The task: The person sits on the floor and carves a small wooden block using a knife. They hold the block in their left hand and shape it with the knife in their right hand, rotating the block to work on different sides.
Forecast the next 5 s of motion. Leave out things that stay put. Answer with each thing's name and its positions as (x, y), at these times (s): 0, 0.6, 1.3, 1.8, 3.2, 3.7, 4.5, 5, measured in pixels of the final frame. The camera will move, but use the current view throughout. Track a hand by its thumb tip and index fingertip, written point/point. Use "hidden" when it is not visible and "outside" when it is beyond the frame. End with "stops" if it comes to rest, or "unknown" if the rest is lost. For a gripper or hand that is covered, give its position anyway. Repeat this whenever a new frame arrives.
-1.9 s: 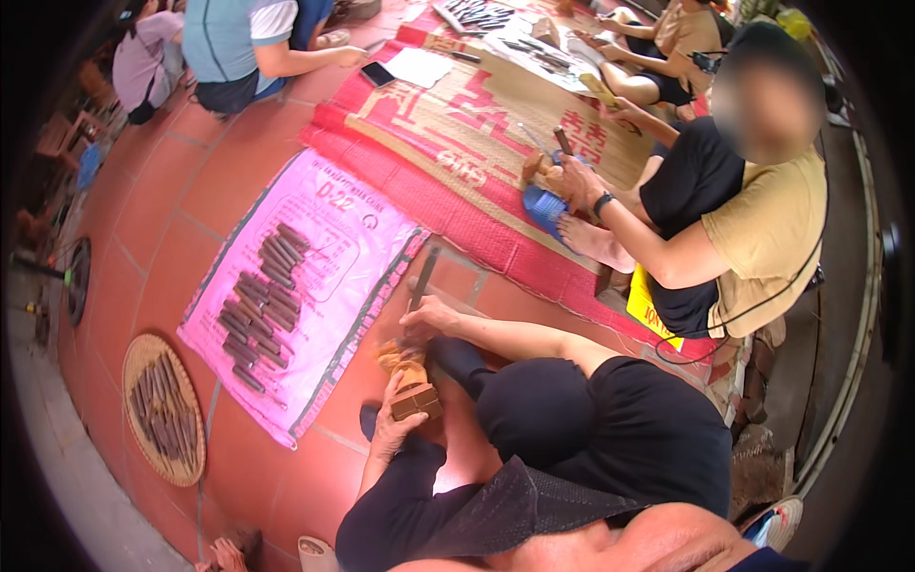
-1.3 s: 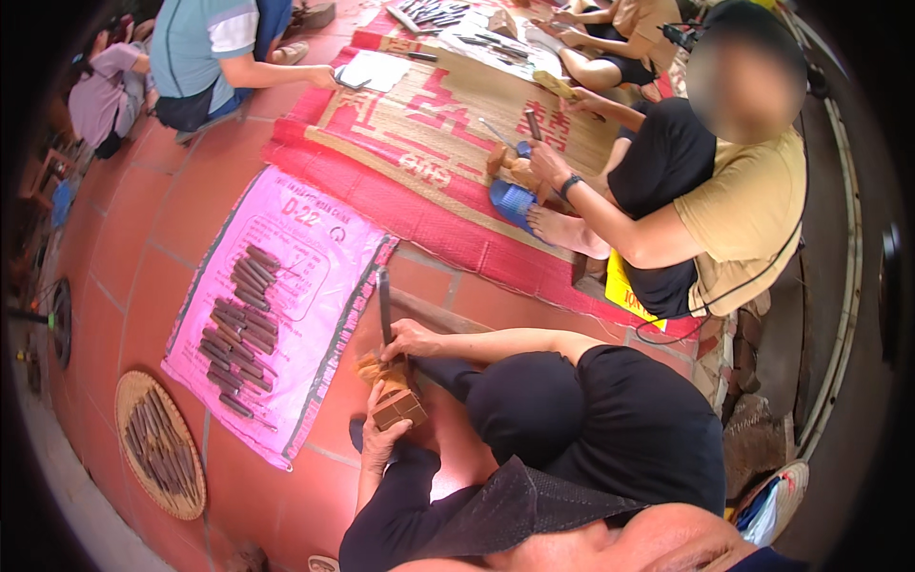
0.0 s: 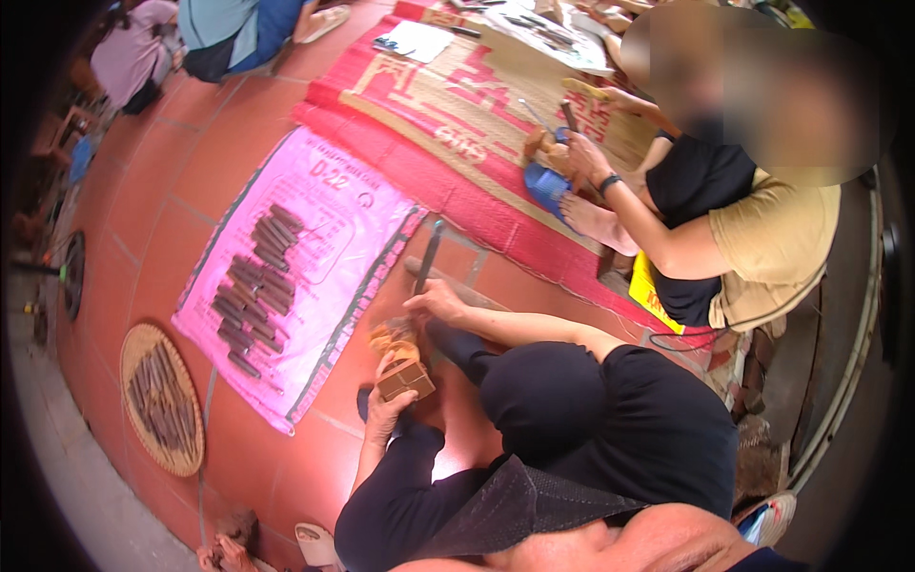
long dark carving knife: (425, 267) (411, 278) (409, 278) (415, 277) (423, 276) (416, 278) (404, 280) (413, 273)
right hand: (404, 303)/(412, 302) (399, 315)/(402, 314) (397, 316)/(398, 314) (400, 311)/(400, 308) (408, 310)/(404, 306) (403, 314)/(402, 312) (394, 316)/(397, 311) (397, 305)/(404, 301)

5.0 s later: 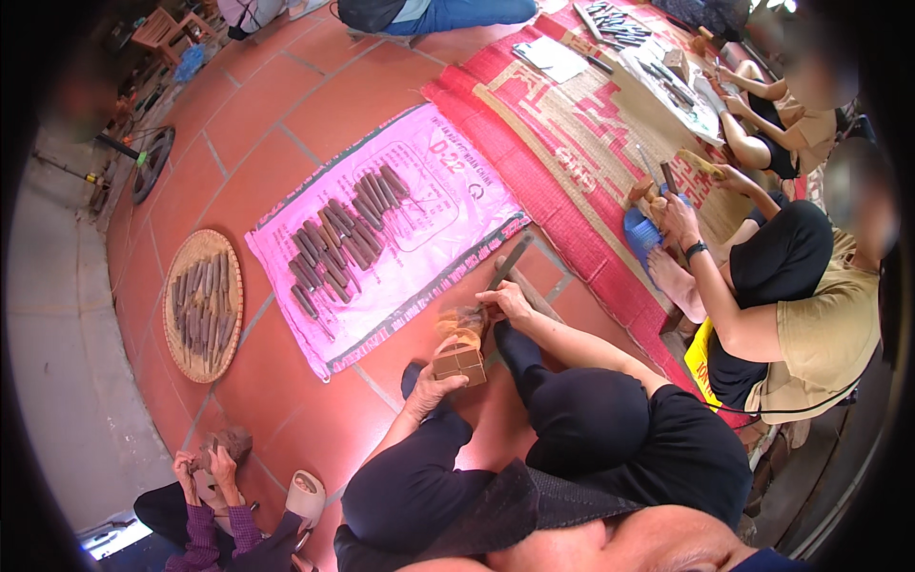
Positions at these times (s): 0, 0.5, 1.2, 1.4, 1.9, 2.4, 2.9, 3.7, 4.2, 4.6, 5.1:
partly carved wooden block: (459, 352) (461, 353) (460, 354) (461, 353) (460, 352) (465, 353) (465, 345) (465, 338) stops
long dark carving knife: (502, 273) (496, 274) (494, 274) (484, 276) (496, 273) (501, 270) (501, 274) (516, 271) (522, 264) (523, 262) (504, 263)
left hand: (465, 382)/(455, 342) (465, 382)/(456, 342) (466, 385)/(457, 345) (466, 384)/(456, 342) (466, 382)/(455, 342) (471, 385)/(460, 341) (477, 370)/(467, 332) (477, 368)/(468, 328) (484, 359)/(478, 324) stops
right hand: (477, 297)/(484, 295) (474, 299)/(477, 297) (471, 301)/(474, 299) (463, 309)/(469, 307) (470, 301)/(476, 300) (478, 295)/(484, 297) (488, 297)/(485, 289) (498, 293)/(492, 287) (501, 277)/(496, 276) (500, 277)/(495, 274) (489, 281)/(489, 276)

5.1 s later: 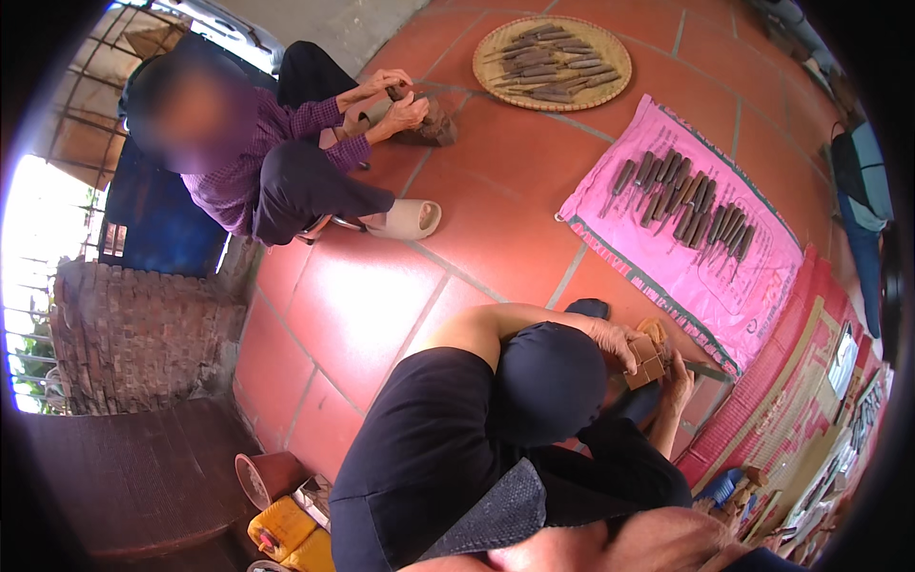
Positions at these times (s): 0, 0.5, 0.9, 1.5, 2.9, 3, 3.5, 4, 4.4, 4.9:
long dark carving knife: (699, 369) (698, 368) (710, 368) (697, 369) (691, 355) (687, 348) (694, 357) (691, 344) (688, 340) (691, 348)
left hand: (630, 375)/(652, 359) (630, 375)/(651, 359) (630, 375)/(653, 358) (626, 372)/(650, 354) (606, 363)/(634, 344) stops
right hand: (683, 358)/(685, 356) (685, 357)/(687, 357) (694, 357)/(698, 358) (676, 360)/(677, 359) (664, 345)/(665, 337) (660, 342)/(661, 337) (672, 342)/(671, 340) (662, 336)/(665, 335) stops

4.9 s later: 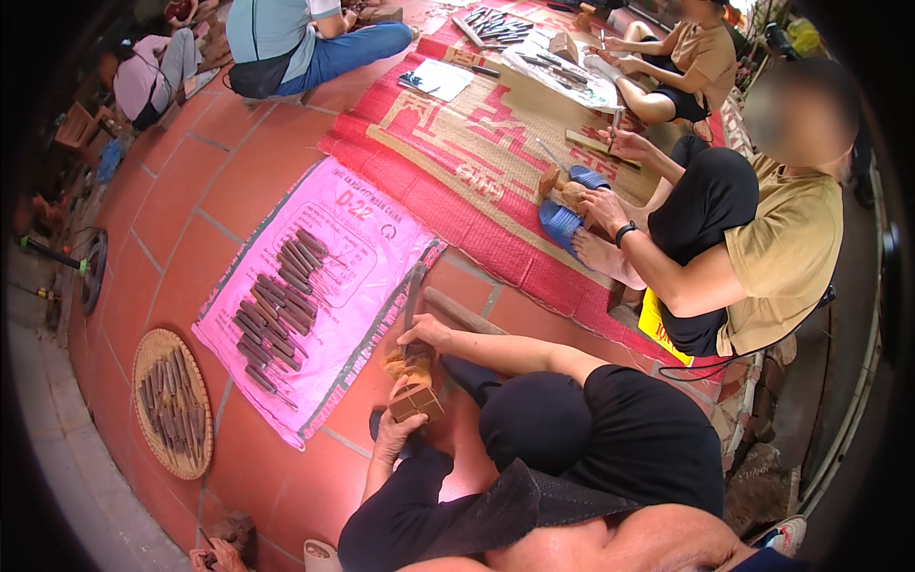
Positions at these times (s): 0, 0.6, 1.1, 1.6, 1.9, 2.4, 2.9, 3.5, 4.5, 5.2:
long dark carving knife: (412, 306) (405, 313) (419, 302) (413, 311) (425, 305) (413, 312) (425, 304) (430, 304) stops
right hand: (399, 342)/(400, 337) (399, 351)/(398, 347) (406, 338)/(404, 334) (404, 348)/(407, 341) (408, 339)/(410, 334) (406, 347)/(406, 341) (411, 336)/(409, 332) (416, 335)/(414, 332) (420, 337)/(419, 333) (416, 348)/(410, 339)

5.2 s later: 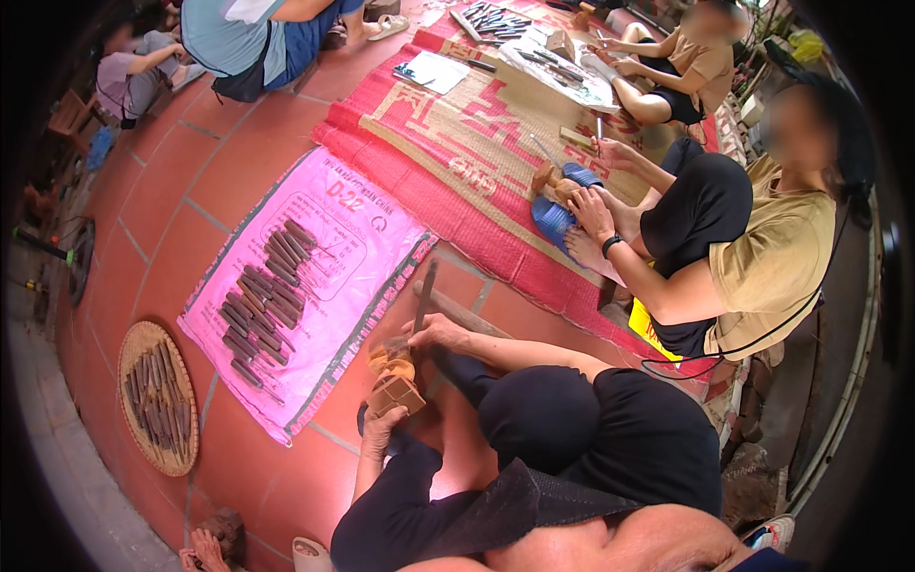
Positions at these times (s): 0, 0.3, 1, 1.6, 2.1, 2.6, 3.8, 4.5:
long dark carving knife: (423, 303) (433, 298) (433, 294) (413, 302) (420, 296) (424, 292) (412, 296) (403, 297)
right hand: (409, 341)/(403, 331) (414, 328)/(411, 323) (413, 321)/(419, 322) (403, 335)/(405, 330) (403, 328)/(409, 322) (409, 326)/(412, 324) (399, 327)/(400, 325) (394, 328)/(391, 322)

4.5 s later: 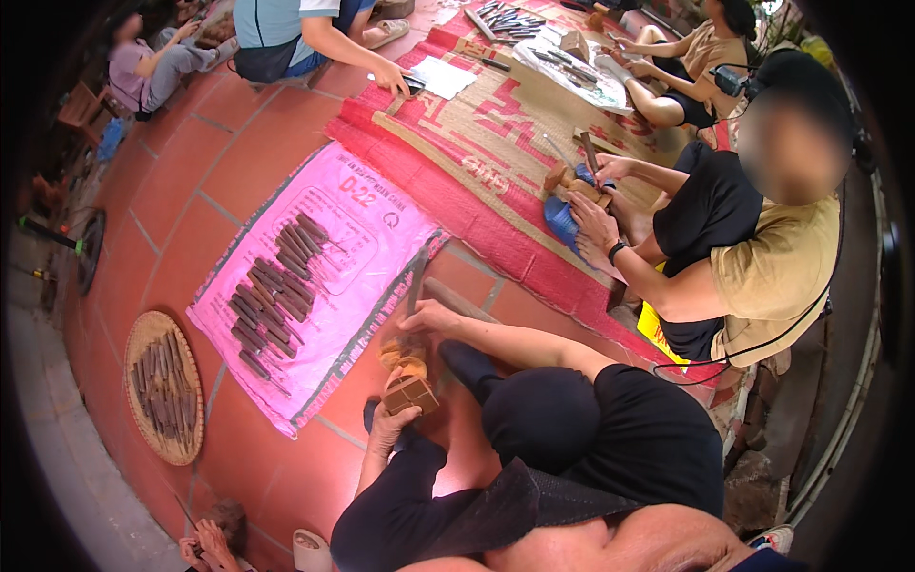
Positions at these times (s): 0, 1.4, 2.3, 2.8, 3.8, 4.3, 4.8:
long dark carving knife: (412, 295) (410, 297) (415, 299) (423, 289) (419, 300) (431, 288) (426, 294)

